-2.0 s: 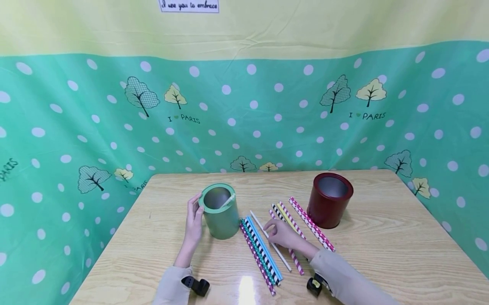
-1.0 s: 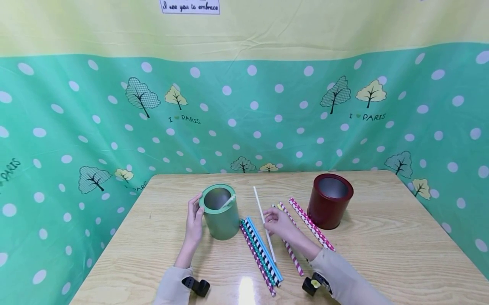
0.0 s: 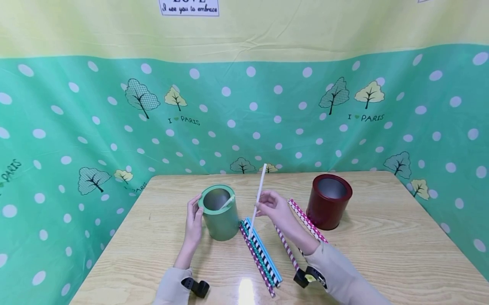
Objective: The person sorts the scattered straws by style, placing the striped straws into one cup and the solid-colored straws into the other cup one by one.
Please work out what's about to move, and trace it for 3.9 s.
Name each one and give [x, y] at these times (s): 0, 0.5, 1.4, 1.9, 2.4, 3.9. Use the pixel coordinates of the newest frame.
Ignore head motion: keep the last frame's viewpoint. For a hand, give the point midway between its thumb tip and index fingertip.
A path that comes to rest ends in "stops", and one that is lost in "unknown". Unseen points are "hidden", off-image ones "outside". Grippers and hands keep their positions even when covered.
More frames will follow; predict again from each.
white straw: [258, 201] [253, 189] [242, 184] [237, 188] [227, 202] [227, 202]
right hand: [254, 203] [248, 192] [236, 187] [230, 191] [232, 194] [251, 229]

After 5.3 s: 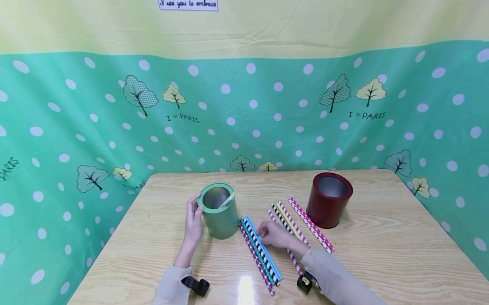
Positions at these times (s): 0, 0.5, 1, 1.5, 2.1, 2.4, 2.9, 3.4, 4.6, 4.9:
blue straw: [264, 247] [265, 246] [266, 246] [266, 246] [267, 245] [268, 243] [268, 233] [267, 210] [263, 171] [255, 173]
right hand: [257, 241] [258, 242] [257, 242] [257, 242] [257, 241] [258, 239] [260, 223] [263, 204] [259, 172] [252, 173]

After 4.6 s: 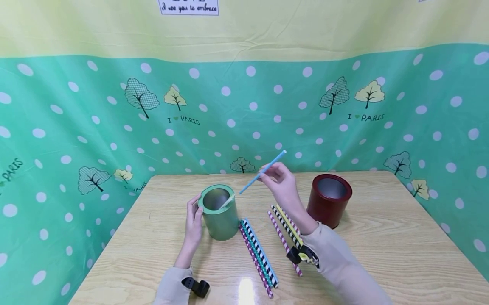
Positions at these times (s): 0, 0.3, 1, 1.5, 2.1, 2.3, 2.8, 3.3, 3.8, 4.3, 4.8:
blue straw: [263, 172] [255, 174] [242, 183] [223, 195] stops
right hand: [259, 173] [252, 174] [242, 179] [241, 182] [247, 204] [248, 210] [250, 222] [251, 231] [252, 236] stops

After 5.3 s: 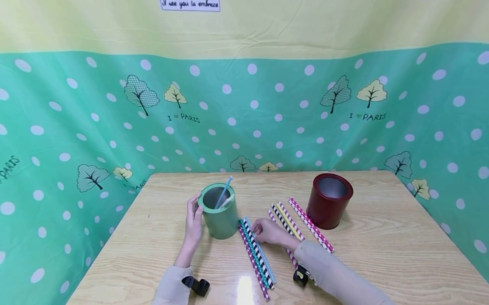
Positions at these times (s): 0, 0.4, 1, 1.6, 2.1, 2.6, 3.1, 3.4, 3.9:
blue straw: [261, 249] [264, 248] [265, 247] [264, 235] [263, 220] [262, 206] [260, 195] [261, 186] [256, 180]
right hand: [252, 239] [252, 239] [253, 237] [256, 221] [258, 209] [259, 199] [260, 191] [261, 184] [257, 179]

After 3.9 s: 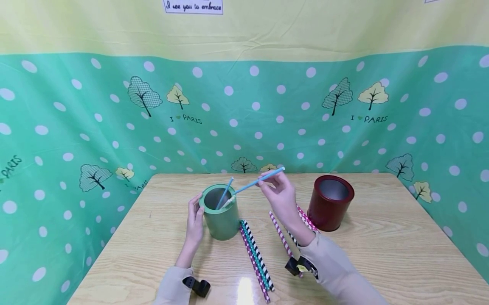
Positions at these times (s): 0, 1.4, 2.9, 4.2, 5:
left hand: [198, 201] [198, 201] [215, 212] [256, 250] [249, 259]
right hand: [258, 180] [249, 195] [311, 201] [339, 202] [338, 205]

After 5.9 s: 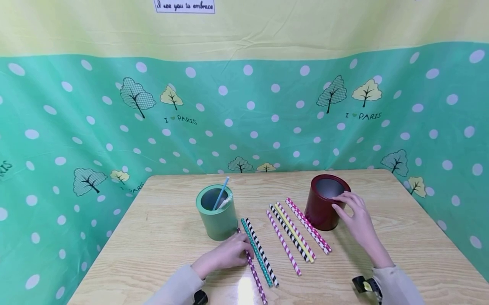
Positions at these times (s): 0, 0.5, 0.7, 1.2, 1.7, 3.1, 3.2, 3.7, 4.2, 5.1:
purple straw with white dots: [251, 264] [253, 262] [258, 257] [266, 242] [272, 226] [302, 185] [303, 183] [313, 172] [319, 170] [323, 193]
left hand: [247, 263] [251, 261] [254, 255] [264, 243] [270, 228] [300, 192] [302, 189] [314, 178] [321, 175] [305, 191]

